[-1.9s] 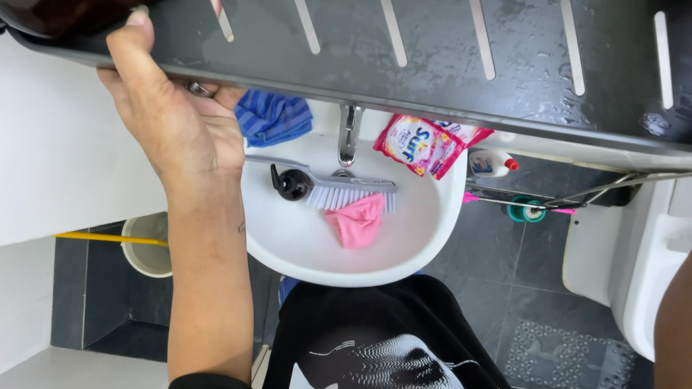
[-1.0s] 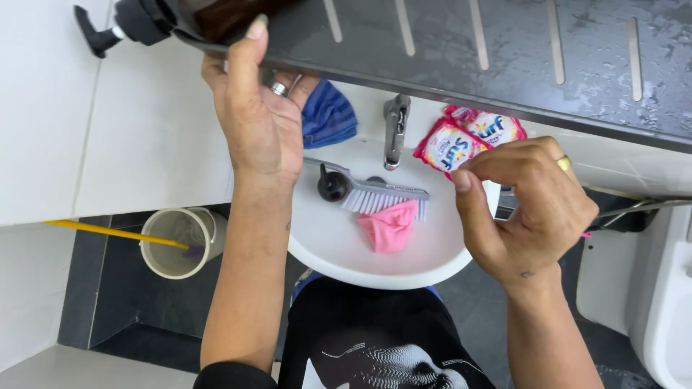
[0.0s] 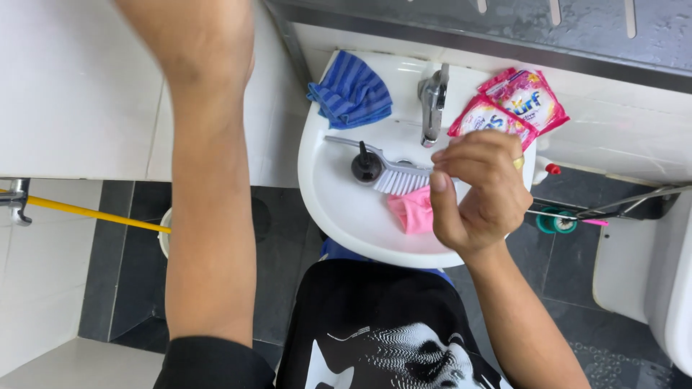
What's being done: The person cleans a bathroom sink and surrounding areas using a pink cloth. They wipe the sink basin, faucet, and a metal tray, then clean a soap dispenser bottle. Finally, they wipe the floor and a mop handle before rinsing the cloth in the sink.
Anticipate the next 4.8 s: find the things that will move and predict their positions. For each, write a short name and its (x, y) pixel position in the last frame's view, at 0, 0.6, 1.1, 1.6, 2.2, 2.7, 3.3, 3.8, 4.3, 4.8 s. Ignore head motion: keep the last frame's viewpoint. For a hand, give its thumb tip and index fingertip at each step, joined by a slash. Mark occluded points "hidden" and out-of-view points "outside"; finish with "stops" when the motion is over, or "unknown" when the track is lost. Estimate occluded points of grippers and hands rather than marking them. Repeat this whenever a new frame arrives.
brown pump bottle with white label: (332, 156) (347, 229) (396, 201) (392, 199) (401, 199) (410, 201) (403, 170) (388, 159) (406, 199) (399, 202)
pink cloth: (412, 211) (396, 201) (415, 200) (414, 187) (427, 182) (437, 171) (434, 192) (410, 210) (458, 193) (443, 154)
left hand: outside (318, 189)/(329, 190) (384, 167)/(400, 161) (378, 159)/(389, 157) (413, 186)/(398, 171) (428, 211)/(409, 175) (403, 187)/(400, 159) (385, 180)/(396, 164) (416, 222)/(394, 186) (415, 231)/(391, 198)
right hand: (429, 159)/(442, 165) (409, 216)/(415, 196) (389, 209)/(421, 168) (417, 188)/(412, 175) (428, 169)/(421, 168) (428, 150)/(425, 141) (441, 170)/(427, 164) (403, 204)/(412, 174) (440, 190)/(431, 171) (424, 161)/(441, 134)

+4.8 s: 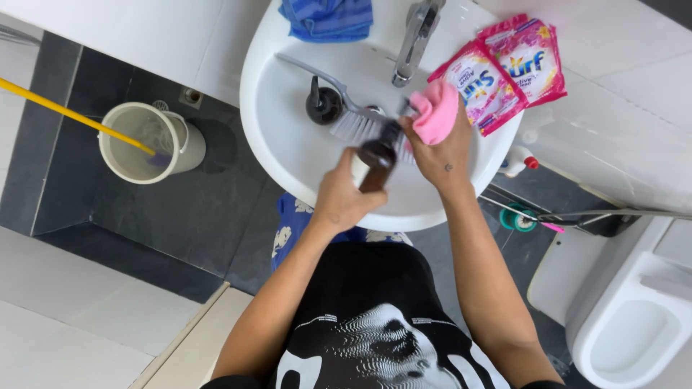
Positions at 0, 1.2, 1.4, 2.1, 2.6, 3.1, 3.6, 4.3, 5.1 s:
brown pump bottle with white label: (376, 161) (358, 46) outside outside outside outside outside stops
brown pump bottle with white label: (324, 105) (324, 105) (324, 105) (324, 105) (324, 105) (324, 105) (324, 105) (319, 113) (358, 143)
pink cloth: (435, 112) (379, 156) (379, 156) (379, 156) (379, 156) (379, 156) (379, 156) (374, 163) (386, 127)
left hand: (386, 193)/(367, 153) (373, 109)/(319, 10) (352, 58)/outside outside outside outside (297, 94)/(278, 61) (338, 129)/(309, 95) (334, 120)/(365, 117)
right hand: (412, 117)/(437, 90) (309, 91)/outside (276, 19)/outside outside outside outside (347, 115)/(352, 94) (392, 171)/(391, 155) (383, 91)/(379, 97)

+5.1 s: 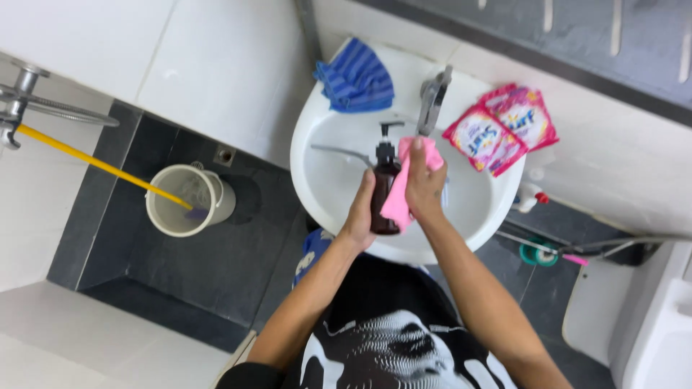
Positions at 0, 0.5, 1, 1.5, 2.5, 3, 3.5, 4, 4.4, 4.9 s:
brown pump bottle with white label: (386, 192) (391, 155) (359, 168) (394, 142) outside outside outside hidden hidden hidden
pink cloth: (409, 178) (416, 171) (387, 189) (388, 193) (388, 193) (388, 193) (388, 193) (400, 206) (411, 211) (453, 187)
left hand: (365, 174)/(390, 171) (389, 170)/(383, 150) (380, 192)/(361, 158) (400, 169)/(370, 110) outside outside (392, 171)/(385, 137) (391, 213)/(393, 189) (410, 200)/(409, 193) (442, 177)/(445, 178)
right hand: (405, 150)/(401, 154) (423, 151)/(407, 146) (387, 190)/(391, 174) (364, 163)/(397, 104) outside outside (397, 176)/(400, 163) (398, 230)/(407, 200) (412, 208)/(418, 202) (466, 170)/(452, 175)

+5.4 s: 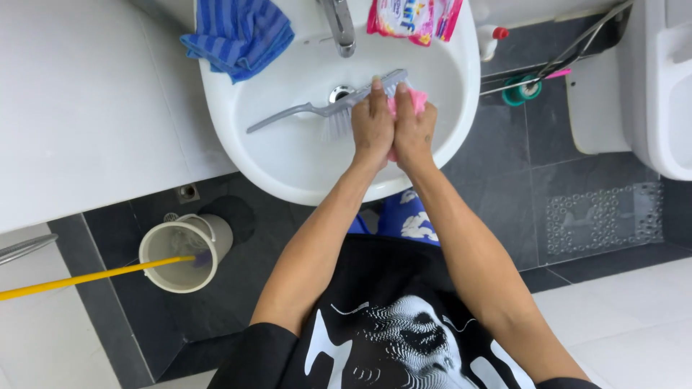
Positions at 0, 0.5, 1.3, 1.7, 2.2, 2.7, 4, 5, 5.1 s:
pink cloth: (404, 106) (366, 104) (236, 197) (221, 227) (193, 182) (210, 144) (218, 97) (248, 110) (261, 135)
grey mop handle with white ends: (160, 15) (160, 15) (160, 15) (160, 15) (160, 15) (160, 15) (160, 15) (251, 80) (264, 93)
left hand: (376, 80)/(388, 111) (338, 82)/(337, 74) (235, 203)/(263, 167) (204, 220)/(221, 186) (212, 192)/(185, 182) (228, 164)/(199, 162) (230, 153)/(198, 156) (275, 182)/(252, 186) (290, 182)/(266, 180)
right hand: (399, 85)/(393, 102) (361, 105)/(354, 88) (241, 190)/(238, 179) (237, 234)/(219, 212) (212, 169)/(202, 137) (209, 128)/(201, 102) (225, 109)/(220, 81) (243, 97)/(243, 91) (255, 121)/(255, 118)

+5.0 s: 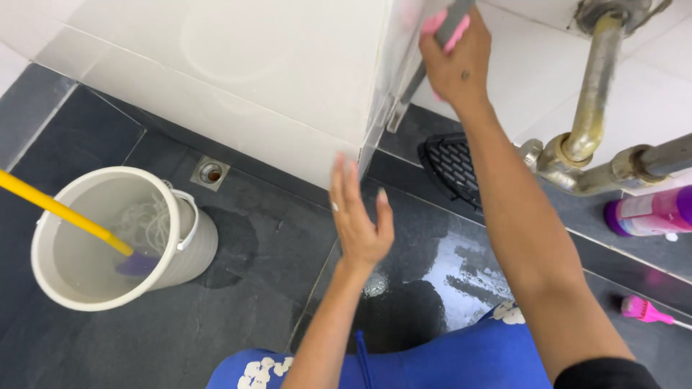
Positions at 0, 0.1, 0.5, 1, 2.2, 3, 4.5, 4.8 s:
pink cloth: (446, 28) (444, 67) (429, 212) (409, 301) outside outside outside outside
grey mop handle with white ends: (432, 52) (447, 71) (449, 188) (433, 235) outside outside outside outside
left hand: (382, 189)/(350, 158) (394, 215)/(365, 181) (398, 278)/(390, 261) (395, 302)/(392, 299) outside outside unknown
right hand: (431, 32)/(440, 21) (428, 69)/(432, 62) (417, 206)/(418, 205) (398, 311)/(397, 293) outside outside outside outside

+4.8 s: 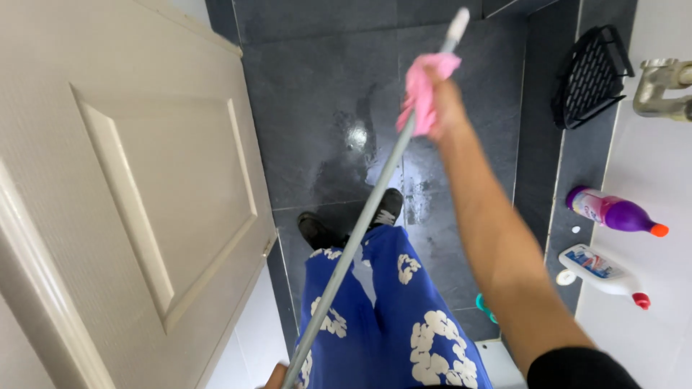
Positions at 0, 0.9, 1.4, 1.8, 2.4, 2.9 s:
pink cloth: (425, 90) (386, 200) (433, 199) (398, 216) (379, 197) (468, 197)
grey mop handle with white ends: (368, 214) (369, 98) (395, 89) (419, 90) (401, 88) (418, 95)
left hand: (302, 367)/(297, 349) (366, 150)/(379, 148) (380, 134)/(397, 134) (392, 132)/(407, 132) (384, 124)/(403, 124) (393, 130)/(416, 131)
right hand: (419, 65)/(408, 85) (378, 211)/(389, 191) (429, 207)/(419, 194) (403, 231)/(398, 210) (404, 232)/(406, 210) (486, 201)/(443, 179)

